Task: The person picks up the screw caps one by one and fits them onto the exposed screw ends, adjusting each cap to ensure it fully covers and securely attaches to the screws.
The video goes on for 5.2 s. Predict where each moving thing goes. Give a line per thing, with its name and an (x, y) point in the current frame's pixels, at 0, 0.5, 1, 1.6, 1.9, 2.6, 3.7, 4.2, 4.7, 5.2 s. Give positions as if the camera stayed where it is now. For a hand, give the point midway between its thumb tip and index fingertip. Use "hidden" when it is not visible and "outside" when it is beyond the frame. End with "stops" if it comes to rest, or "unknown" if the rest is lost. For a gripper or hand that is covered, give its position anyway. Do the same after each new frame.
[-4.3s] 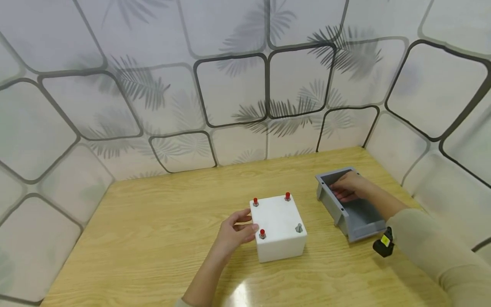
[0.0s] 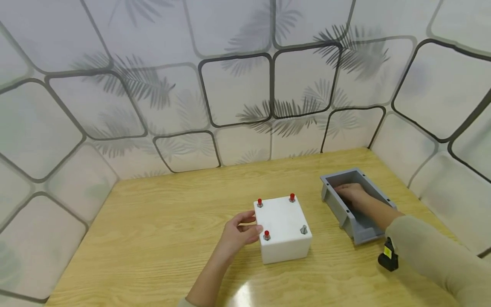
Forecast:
right hand: (330, 193) (330, 192) (331, 192) (335, 191) (335, 190) (336, 186) (339, 181) (337, 184) (333, 187) (325, 192)

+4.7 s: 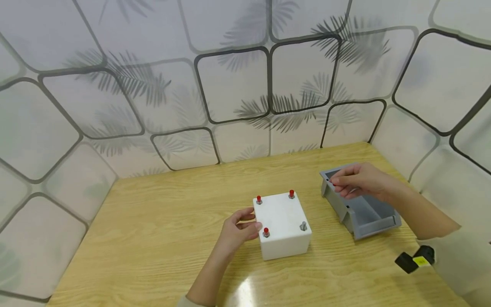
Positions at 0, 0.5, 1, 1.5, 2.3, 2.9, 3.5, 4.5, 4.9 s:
small red screw cap: (331, 180) (325, 185) (317, 194) (309, 205) (305, 208) (302, 215) (301, 220) stops
right hand: (332, 183) (324, 188) (316, 195) (309, 206) (306, 209) (303, 216) (301, 220) stops

